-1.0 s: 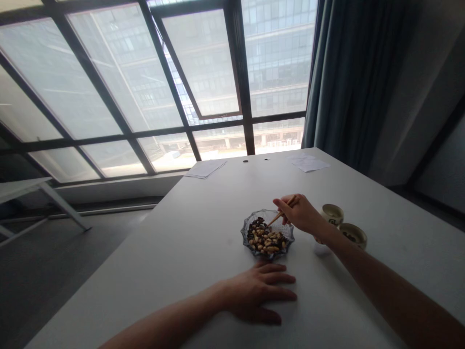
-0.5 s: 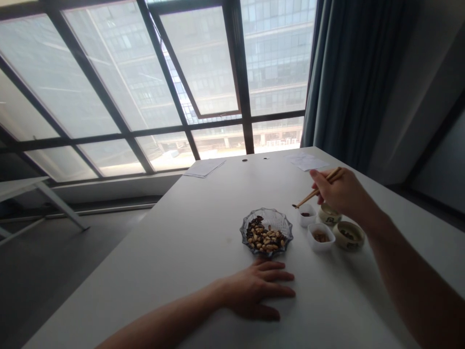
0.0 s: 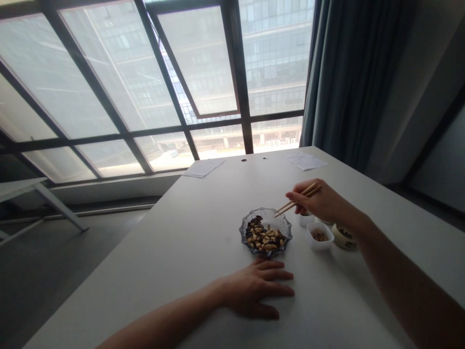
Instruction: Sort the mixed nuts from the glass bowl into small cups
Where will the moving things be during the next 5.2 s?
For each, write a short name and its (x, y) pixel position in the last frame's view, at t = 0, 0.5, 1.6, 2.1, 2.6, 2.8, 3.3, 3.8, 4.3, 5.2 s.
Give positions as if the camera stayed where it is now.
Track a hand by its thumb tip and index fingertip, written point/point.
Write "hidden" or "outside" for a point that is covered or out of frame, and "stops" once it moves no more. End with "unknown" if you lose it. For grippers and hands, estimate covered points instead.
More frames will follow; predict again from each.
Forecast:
pair of wooden chopsticks: (297, 200) (284, 212) (295, 207) (283, 213) (295, 203) (337, 184) (351, 180) (281, 208) (278, 212) (320, 190)
right hand: (284, 196)/(292, 207) (274, 206)/(285, 219) (282, 206)/(293, 215) (271, 210)/(282, 221) (283, 197)/(291, 209) (321, 174)/(325, 187) (336, 172)/(342, 179) (270, 202)/(281, 213) (271, 197)/(278, 215) (306, 176)/(314, 192)

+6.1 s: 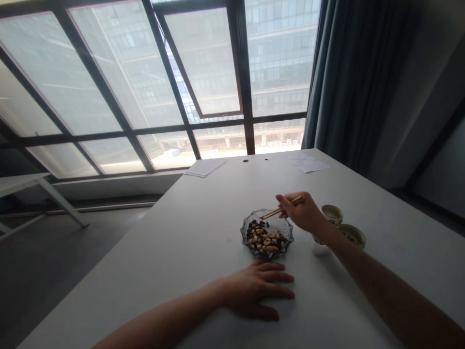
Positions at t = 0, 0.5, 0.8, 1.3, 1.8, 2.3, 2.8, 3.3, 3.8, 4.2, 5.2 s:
pair of wooden chopsticks: (282, 208) (295, 203) (303, 199) (283, 212) (294, 202) (322, 191) (282, 211) (283, 210) (327, 188) (296, 199) (292, 201)

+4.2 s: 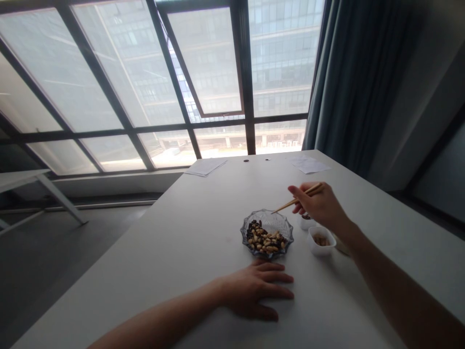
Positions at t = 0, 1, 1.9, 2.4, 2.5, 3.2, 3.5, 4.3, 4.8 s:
pair of wooden chopsticks: (297, 200) (294, 201) (286, 206) (278, 214) (277, 215) (356, 186) (362, 202) (276, 216) (275, 216)
right hand: (288, 188)/(297, 202) (290, 184)/(292, 202) (280, 193)/(285, 208) (271, 201)/(277, 216) (272, 200)/(276, 216) (344, 165)/(347, 189) (338, 185)/(357, 201) (267, 212)/(272, 221) (266, 210)/(275, 222)

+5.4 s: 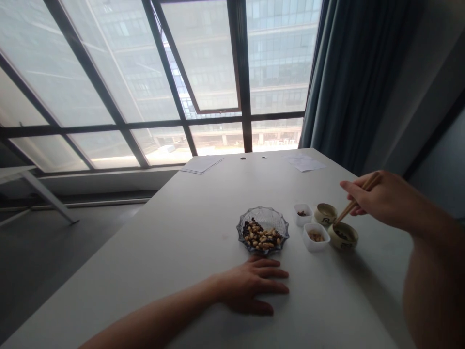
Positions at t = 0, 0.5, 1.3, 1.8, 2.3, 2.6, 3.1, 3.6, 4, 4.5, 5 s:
pair of wooden chopsticks: (356, 200) (320, 190) (271, 212) (271, 214) (274, 211) (277, 210) (270, 216) stops
right hand: (334, 185)/(343, 199) (306, 182)/(312, 194) (262, 203)/(269, 213) (259, 208)/(269, 219) (267, 200)/(272, 213) (266, 204)/(274, 215) (261, 211)/(270, 223) (261, 208)/(272, 223) (261, 210)/(272, 224) (260, 212)/(269, 227) (258, 212)/(269, 227)

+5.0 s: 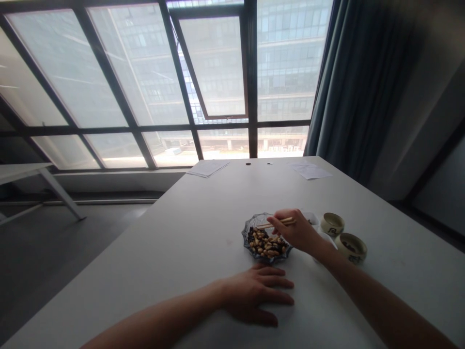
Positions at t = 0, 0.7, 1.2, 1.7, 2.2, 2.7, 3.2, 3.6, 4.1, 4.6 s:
pair of wooden chopsticks: (276, 224) (278, 222) (303, 212) (286, 220) (281, 227) (300, 230) (426, 278) (390, 254) (287, 222) (289, 207)
right hand: (266, 218)/(276, 233) (269, 214)/(276, 231) (292, 208)/(297, 220) (278, 216)/(280, 226) (276, 221)/(281, 236) (298, 227)/(293, 235) (430, 273)/(413, 271) (383, 247)/(369, 247) (279, 215)/(284, 230) (280, 192)/(285, 210)

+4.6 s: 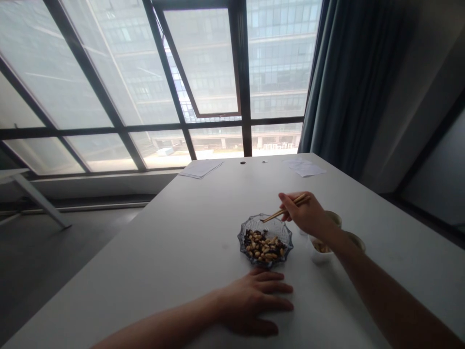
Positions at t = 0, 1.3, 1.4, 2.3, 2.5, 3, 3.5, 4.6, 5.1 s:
pair of wooden chopsticks: (286, 209) (280, 213) (278, 215) (279, 211) (272, 216) (281, 209) (321, 195) (283, 212) (284, 214)
right hand: (276, 194)/(281, 212) (267, 206)/(281, 218) (265, 207)/(278, 219) (267, 203)/(275, 215) (261, 208)/(271, 219) (269, 198)/(277, 213) (307, 182)/(315, 195) (270, 200)/(279, 214) (272, 208)/(283, 220)

